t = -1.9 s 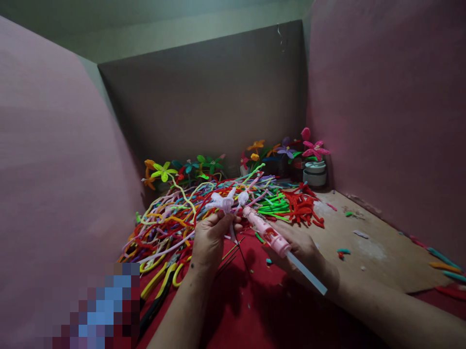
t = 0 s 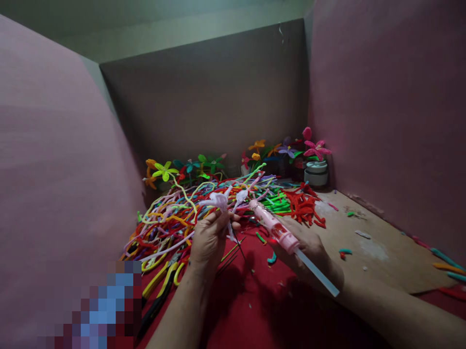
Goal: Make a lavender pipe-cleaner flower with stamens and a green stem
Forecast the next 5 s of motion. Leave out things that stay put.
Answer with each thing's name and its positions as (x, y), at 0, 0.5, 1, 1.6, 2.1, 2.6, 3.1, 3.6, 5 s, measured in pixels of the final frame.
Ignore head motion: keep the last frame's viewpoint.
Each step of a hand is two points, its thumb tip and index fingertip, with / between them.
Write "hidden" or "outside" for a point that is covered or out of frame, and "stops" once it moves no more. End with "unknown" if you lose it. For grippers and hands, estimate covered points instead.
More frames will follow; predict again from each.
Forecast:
pink hot glue gun: (278, 231) (339, 240) (396, 250) stops
lavender pipe-cleaner flower: (220, 203) (220, 203) (225, 205) (239, 213) (246, 222) (253, 232) (261, 235) (264, 237) (262, 212)
lavender pipe-cleaner petal: (241, 197) (246, 197) (254, 198) (276, 211) (304, 207) (291, 219) (287, 230) (289, 236) (286, 217)
left hand: (231, 213)/(230, 215) (232, 215)/(231, 218) (236, 219)/(236, 223) (252, 232)/(255, 232) unknown

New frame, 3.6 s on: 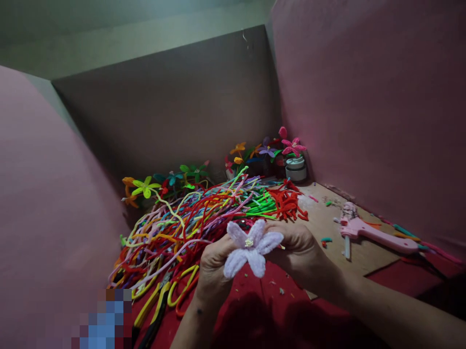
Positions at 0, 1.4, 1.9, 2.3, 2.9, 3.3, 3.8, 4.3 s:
lavender pipe-cleaner flower: (248, 245) (244, 221) (235, 234) (237, 235) (243, 251) (248, 248) (251, 238) (254, 237)
lavender pipe-cleaner petal: (270, 241) (266, 223) hidden hidden hidden hidden hidden hidden
left hand: (252, 254)/(258, 252) (241, 243)/(237, 234) (235, 243)/(237, 238) (230, 241)/(237, 253) (243, 247)/(251, 240) (251, 239)/(247, 237) (259, 250)/(261, 247) (259, 253)/(268, 261)
right hand: (258, 251)/(257, 261) (242, 231)/(245, 233) (242, 239)/(239, 242) (245, 238)/(242, 244) (246, 250)/(244, 255) (256, 251)/(249, 256) (256, 243)/(254, 250) (262, 242)/(254, 247)

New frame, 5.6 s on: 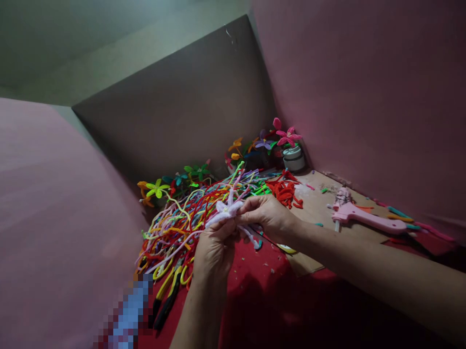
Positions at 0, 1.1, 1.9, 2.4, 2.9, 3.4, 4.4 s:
lavender pipe-cleaner flower: (226, 212) (230, 198) (232, 204) (235, 204) (221, 202) (227, 204) (231, 206)
yellow and white tape roll: (287, 246) (287, 246) (287, 246) (287, 246) (287, 246) (287, 246) (283, 235)
left hand: (240, 219)/(238, 218) (235, 206)/(235, 201) (236, 214)/(239, 227) (237, 213)/(239, 219) (229, 210)/(228, 212) (236, 212)/(234, 216) (237, 212)/(235, 218)
right hand: (235, 219)/(243, 216) (233, 206)/(231, 212) (235, 213)/(233, 217) (238, 214)/(238, 217) (263, 181)/(258, 179) (263, 185)/(260, 186) (292, 243)/(292, 245)

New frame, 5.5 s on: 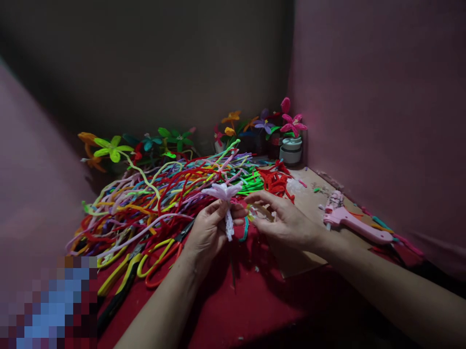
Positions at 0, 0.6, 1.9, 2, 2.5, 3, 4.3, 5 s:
lavender pipe-cleaner flower: (224, 194) (221, 192) (240, 199) (240, 199) (244, 201) (250, 199) (231, 185) (238, 189)
yellow and white tape roll: (260, 213) hidden hidden hidden (257, 226) (253, 224) (241, 220) (246, 220)
left hand: (233, 203)/(234, 204) (231, 200)/(230, 203) (242, 208)/(238, 216) (242, 209)/(239, 219) (242, 209)/(245, 223) (238, 215)/(236, 205) (227, 212)/(230, 200) (233, 218)/(238, 201)
right hand: (257, 218)/(246, 206) (245, 214)/(246, 219) (240, 206)/(240, 208) (241, 207)/(238, 210) (246, 210)/(240, 216) (244, 209)/(241, 208) (229, 198)/(227, 192) (237, 201)/(236, 200)

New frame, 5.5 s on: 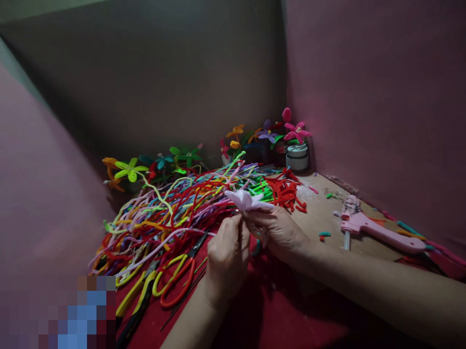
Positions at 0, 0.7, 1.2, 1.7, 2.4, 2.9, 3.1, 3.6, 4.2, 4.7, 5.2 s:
lavender pipe-cleaner flower: (245, 202) (252, 201) (249, 203) (250, 206) (247, 204) (234, 197) (226, 195) (240, 199) (245, 204) (241, 201) (245, 207)
left hand: (245, 227)/(249, 217) (249, 224)/(249, 218) (243, 225)/(245, 222) (244, 229)/(246, 229) (243, 229)/(244, 227) (238, 220)/(240, 221) (233, 215)/(233, 215) (237, 220)/(240, 224) (239, 219)/(242, 227) (238, 217)/(240, 224) (243, 215)/(241, 232)
right hand: (245, 216)/(244, 210) (251, 218)/(245, 216) (249, 217)/(248, 217) (248, 219)/(241, 217) (244, 218)/(241, 216) (246, 212)/(242, 213) (245, 214)/(239, 213) (242, 220)/(247, 226) (244, 224)/(245, 223) (242, 216)/(243, 219) (249, 222)/(239, 217)

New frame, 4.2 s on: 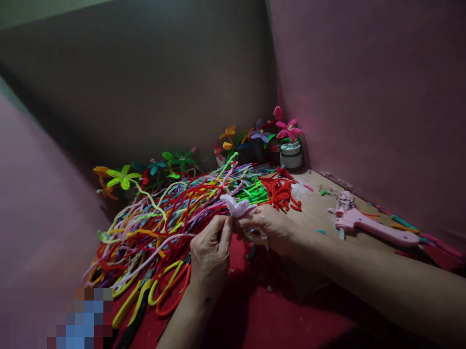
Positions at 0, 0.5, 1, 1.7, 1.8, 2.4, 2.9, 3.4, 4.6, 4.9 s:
left hand: (231, 223)/(235, 230) (230, 221)/(233, 227) (234, 219)/(234, 236) (237, 225)/(238, 228) (236, 224)/(234, 217) (234, 228)/(238, 219) (234, 222)/(235, 224) (237, 221)/(237, 228) (235, 219)/(238, 230) (237, 228)/(236, 221)
right hand: (235, 228)/(237, 227) (232, 220)/(235, 223) (239, 226)/(231, 221) (236, 224)/(233, 224) (237, 221)/(234, 219) (238, 217)/(234, 213) (240, 217)/(235, 219) (246, 211)/(235, 222) (238, 216)/(232, 216) (240, 216)/(234, 209)

